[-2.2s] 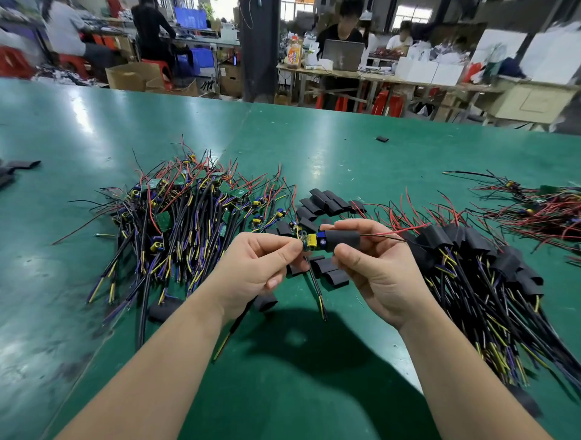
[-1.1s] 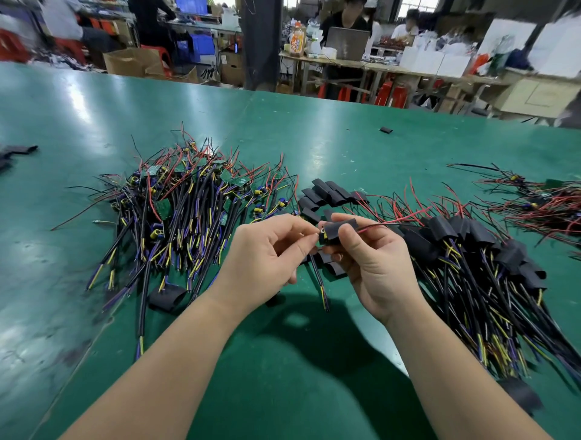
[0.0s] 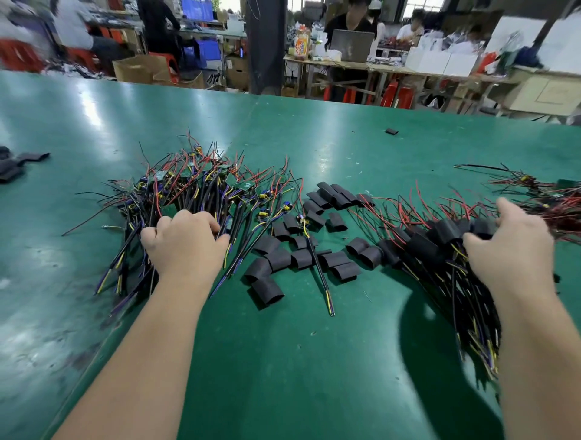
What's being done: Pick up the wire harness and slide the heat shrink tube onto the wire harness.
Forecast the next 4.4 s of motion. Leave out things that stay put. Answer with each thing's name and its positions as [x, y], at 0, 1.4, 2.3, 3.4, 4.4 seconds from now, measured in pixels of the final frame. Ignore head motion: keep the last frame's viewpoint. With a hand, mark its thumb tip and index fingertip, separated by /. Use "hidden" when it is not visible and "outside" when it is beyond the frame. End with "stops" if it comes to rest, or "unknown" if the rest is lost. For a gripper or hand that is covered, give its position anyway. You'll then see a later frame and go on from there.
wire harness with small circuit board: hidden [329, 209] [331, 231] [271, 212] [297, 254]
black heat shrink tube: [266, 290] [266, 290] hidden [314, 273] [411, 211]
left hand: [226, 232]/[213, 225] [272, 229]/[285, 227] [319, 240]/[324, 248] [262, 213]/[270, 233] [285, 252]/[284, 272]
right hand: [472, 231]/[499, 204] [356, 225]/[341, 216] [344, 238]/[339, 223] [319, 276]/[306, 261] [425, 202]/[402, 206]

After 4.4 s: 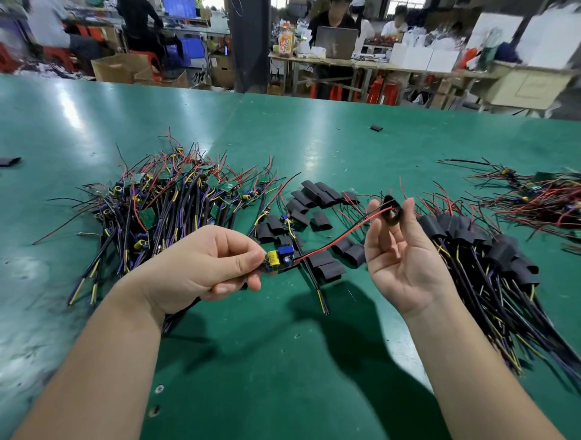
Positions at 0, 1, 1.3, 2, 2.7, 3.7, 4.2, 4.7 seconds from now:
wire harness with small circuit board: [278, 258] [300, 248] [305, 255] [304, 255] [424, 203] [444, 227] hidden hidden
black heat shrink tube: [390, 210] [327, 238] [328, 241] [314, 252] [422, 188] [438, 216] stops
wire harness with small circuit board: [263, 215] [263, 215] [263, 215] [263, 215] [263, 215] [292, 180] [311, 246] [314, 245]
left hand: [264, 256]/[264, 276] [289, 247]/[289, 265] [295, 252]/[291, 273] [294, 248]/[291, 267] [222, 225]/[220, 216] [237, 214]/[240, 224] [295, 247]/[303, 244] [295, 254]/[297, 252]
right hand: [406, 200]/[384, 204] [323, 250]/[325, 224] [323, 256]/[322, 227] [315, 260]/[311, 242] [425, 182]/[440, 180] [325, 255]/[322, 249] [324, 238]/[321, 236] [327, 234]/[323, 234]

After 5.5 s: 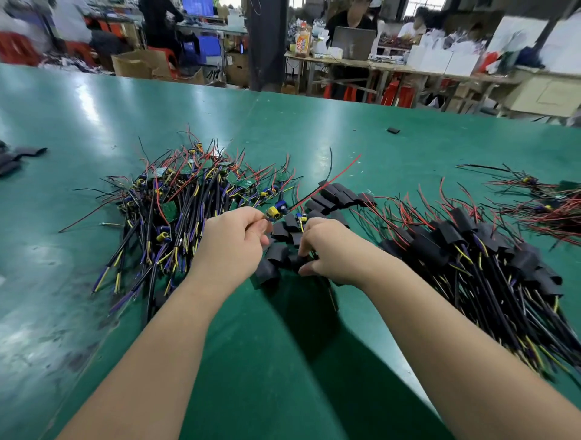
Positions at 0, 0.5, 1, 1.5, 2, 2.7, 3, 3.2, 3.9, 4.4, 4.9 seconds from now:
wire harness with small circuit board: [277, 210] [282, 213] [299, 248] [298, 248] [292, 240] [320, 239] [323, 249] [322, 249] [327, 234] [334, 237] [330, 240]
black heat shrink tube: [300, 261] [334, 239] [420, 204] [432, 203] [427, 204] [347, 233] [341, 241] [343, 241] [339, 234] [348, 232] [343, 233]
left hand: [258, 218]/[268, 227] [265, 221]/[275, 232] [287, 249]/[297, 266] [285, 250]/[290, 269] [278, 244]/[282, 264] [301, 248]/[305, 263] [309, 256]/[306, 269] [310, 255]/[303, 267] [312, 239]/[316, 230] [329, 238]/[319, 250] [328, 240]/[319, 246]
right hand: [296, 269]/[299, 251] [329, 254]/[321, 232] [431, 202]/[419, 199] [441, 193]/[420, 188] [441, 199]/[420, 186] [349, 234]/[350, 229] [339, 237]/[349, 237] [337, 243]/[346, 232] [353, 228]/[347, 231] [358, 226]/[351, 228] [348, 231]/[350, 227]

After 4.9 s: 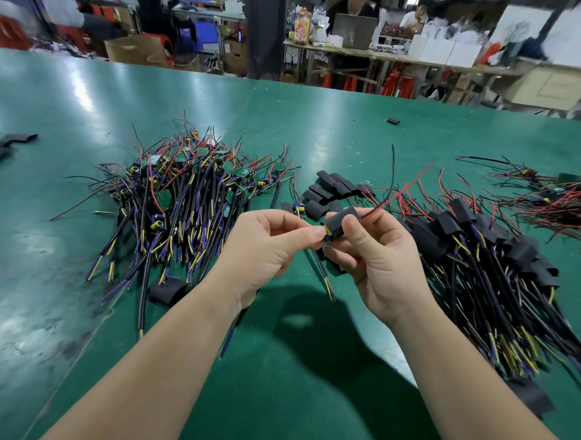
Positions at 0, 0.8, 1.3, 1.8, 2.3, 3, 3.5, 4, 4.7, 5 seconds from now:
wire harness with small circuit board: [328, 230] [324, 228] [381, 210] [433, 230] hidden hidden hidden hidden hidden hidden
black heat shrink tube: [341, 222] [335, 223] [389, 195] [427, 220] [421, 222] hidden hidden hidden hidden hidden
wire harness with small circuit board: hidden hidden hidden hidden hidden [197, 177] [263, 180] [380, 187] [337, 235] [325, 236]
left hand: [326, 230]/[317, 236] [319, 227]/[315, 231] [267, 212]/[278, 210] [225, 219]/[213, 210] [220, 211]/[196, 199] [186, 198]/[185, 215] [232, 184]/[242, 188] [256, 219]/[273, 218] [329, 241]/[324, 241] [308, 238]/[313, 245]
right hand: [346, 221]/[348, 216] [358, 214]/[337, 201] [385, 198]/[398, 179] [428, 227]/[421, 221] [415, 233]/[421, 216] [404, 231]/[402, 221] [390, 232]/[384, 227] [391, 201]/[367, 196] [346, 233]/[346, 234] [336, 245]/[333, 229]

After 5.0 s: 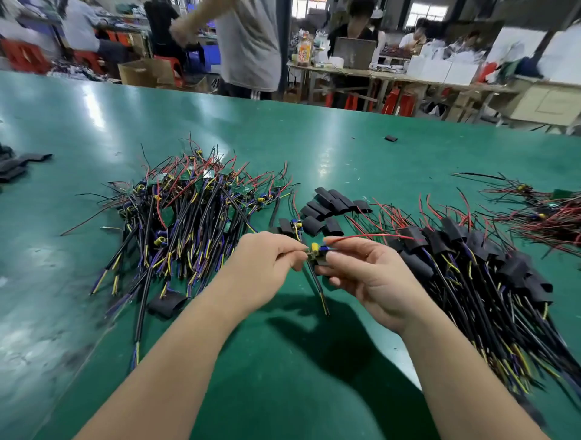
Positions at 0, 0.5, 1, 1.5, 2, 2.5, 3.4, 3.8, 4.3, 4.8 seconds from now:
wire harness with small circuit board: [317, 250] [279, 232] [280, 231] [273, 227] [287, 241] [282, 235] [312, 253] [310, 257] [367, 225] [426, 245]
black heat shrink tube: [337, 278] [337, 279] [329, 273] [352, 247] [411, 204] [415, 206] [328, 249] [319, 253] [369, 210] [413, 237]
left hand: [301, 252]/[306, 259] [261, 234]/[267, 235] [261, 233]/[270, 233] [258, 229]/[267, 231] [268, 244]/[280, 244] [265, 238]/[277, 242] [305, 258]/[307, 266] [302, 254]/[300, 262] [264, 227]/[265, 233] [224, 243]/[215, 225]
right hand: [326, 259]/[325, 243] [328, 284]/[328, 268] [319, 280]/[339, 271] [346, 257]/[345, 238] [417, 208]/[404, 196] [429, 215]/[400, 187] [331, 260]/[326, 235] [321, 266]/[315, 230] [368, 217]/[380, 197] [428, 241]/[419, 236]

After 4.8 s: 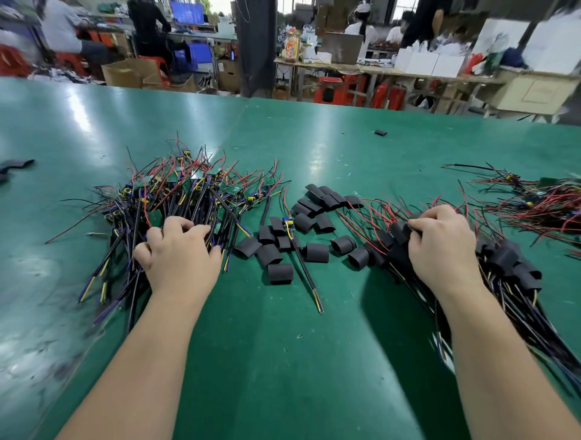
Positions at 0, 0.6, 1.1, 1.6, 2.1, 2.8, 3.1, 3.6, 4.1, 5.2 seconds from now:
wire harness with small circuit board: [418, 238] [427, 230] [427, 230] hidden hidden hidden hidden hidden hidden hidden
black heat shrink tube: [404, 230] [415, 219] stops
wire harness with small circuit board: hidden [185, 205] [247, 183] [266, 212] [241, 227] [253, 231] [244, 223] [305, 207] [272, 227] [249, 218]
wire harness with small circuit board: hidden hidden hidden hidden [213, 220] [242, 200] [220, 174] hidden hidden hidden
left hand: [216, 244]/[205, 226] [180, 220]/[184, 224] [239, 224]/[247, 230] [258, 219]/[240, 246] [221, 228]/[232, 207] [229, 205]/[233, 195] [184, 192]/[189, 179] [234, 206]/[253, 216] [279, 238]/[301, 253] [249, 228]/[258, 236]
right hand: [420, 234]/[411, 229] [346, 252]/[337, 251] [319, 235]/[305, 224] [253, 222]/[259, 206] [236, 237]/[236, 225] [249, 233]/[255, 230] [251, 245]/[251, 232] [297, 225]/[289, 222] [269, 263]/[307, 259] [318, 249]/[329, 224]

